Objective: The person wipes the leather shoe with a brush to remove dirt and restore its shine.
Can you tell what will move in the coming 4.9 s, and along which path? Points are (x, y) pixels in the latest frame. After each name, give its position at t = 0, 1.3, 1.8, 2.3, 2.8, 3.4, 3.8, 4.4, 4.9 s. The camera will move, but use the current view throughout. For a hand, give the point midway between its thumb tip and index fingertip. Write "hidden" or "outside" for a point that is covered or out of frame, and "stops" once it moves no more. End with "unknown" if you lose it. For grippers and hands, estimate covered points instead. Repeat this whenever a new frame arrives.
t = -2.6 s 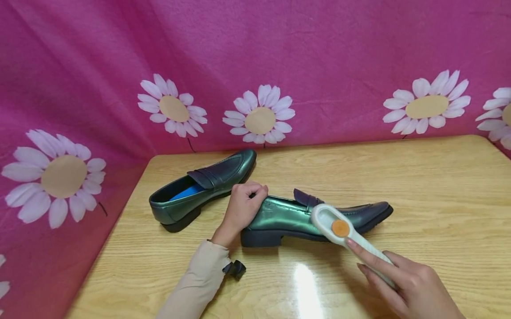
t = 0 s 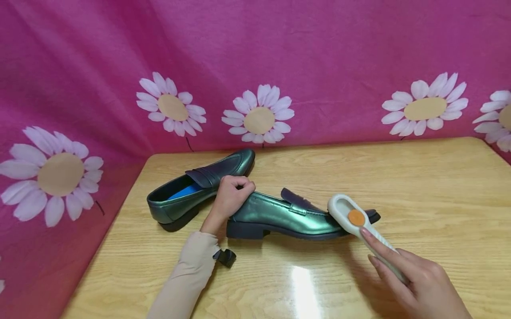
white shoe brush with orange button: (366, 230) (374, 225) (384, 219) (377, 224) (385, 219) (391, 216) (397, 215) (375, 225) (388, 217)
right hand: (363, 247) (370, 240) (381, 234) (375, 238) (384, 231) (388, 227) (393, 225) (373, 238) (386, 232)

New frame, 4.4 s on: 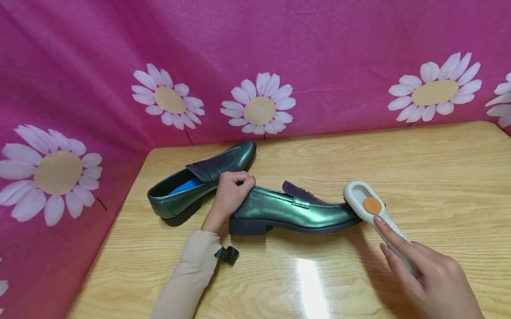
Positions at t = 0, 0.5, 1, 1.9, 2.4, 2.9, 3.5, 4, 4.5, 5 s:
white shoe brush with orange button: (381, 219) (395, 210) (402, 207) (406, 206) (407, 207) (404, 207) (394, 212) (406, 208) (400, 210) (396, 213)
right hand: (379, 232) (392, 226) (397, 220) (402, 216) (403, 214) (402, 218) (395, 226) (402, 221) (399, 224) (396, 227)

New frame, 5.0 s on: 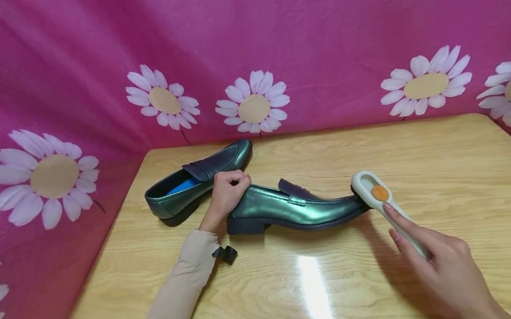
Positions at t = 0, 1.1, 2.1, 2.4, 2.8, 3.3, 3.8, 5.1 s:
white shoe brush with orange button: (389, 206) (348, 244) (380, 213) (380, 214) (390, 212) (370, 223) (371, 221) (361, 230)
metallic green leather loafer: (296, 209) (298, 214) (297, 228) (297, 228) (298, 215) stops
left hand: (247, 184) (246, 188) (251, 180) (241, 181) (236, 181) (240, 183) stops
right hand: (389, 219) (355, 258) (382, 222) (380, 223) (388, 219) (374, 229) (370, 232) (367, 233)

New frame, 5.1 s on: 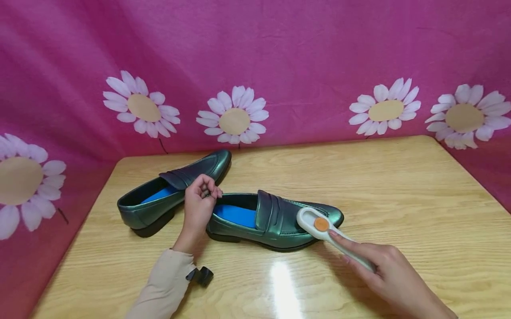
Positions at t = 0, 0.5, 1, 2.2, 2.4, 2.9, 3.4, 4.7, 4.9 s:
white shoe brush with orange button: (332, 235) (331, 233) (333, 231) (330, 231) (336, 224) (337, 225) (332, 229) (295, 255) (296, 245)
right hand: (337, 237) (336, 239) (334, 242) (333, 240) (335, 236) (336, 236) (332, 240) (300, 260) (300, 252)

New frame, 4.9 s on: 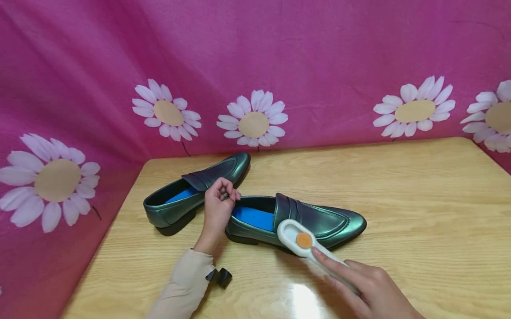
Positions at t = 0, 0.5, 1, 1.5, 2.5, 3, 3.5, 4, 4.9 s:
white shoe brush with orange button: (315, 251) (308, 237) (305, 247) (312, 253) (311, 251) (316, 224) (314, 218) (310, 209) (312, 204)
right hand: (319, 258) (313, 246) (313, 255) (320, 260) (320, 257) (320, 234) (318, 228) (314, 218) (315, 210)

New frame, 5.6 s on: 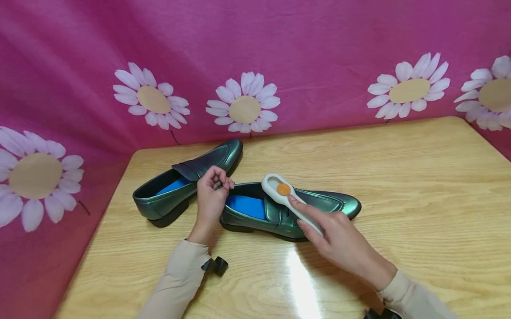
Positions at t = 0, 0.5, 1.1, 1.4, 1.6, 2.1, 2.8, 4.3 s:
white shoe brush with orange button: (291, 201) (297, 195) (296, 201) (296, 191) (298, 206) (297, 209) (303, 194) (313, 192)
right hand: (298, 207) (302, 202) (301, 209) (300, 199) (302, 215) (299, 220) (307, 204) (314, 197)

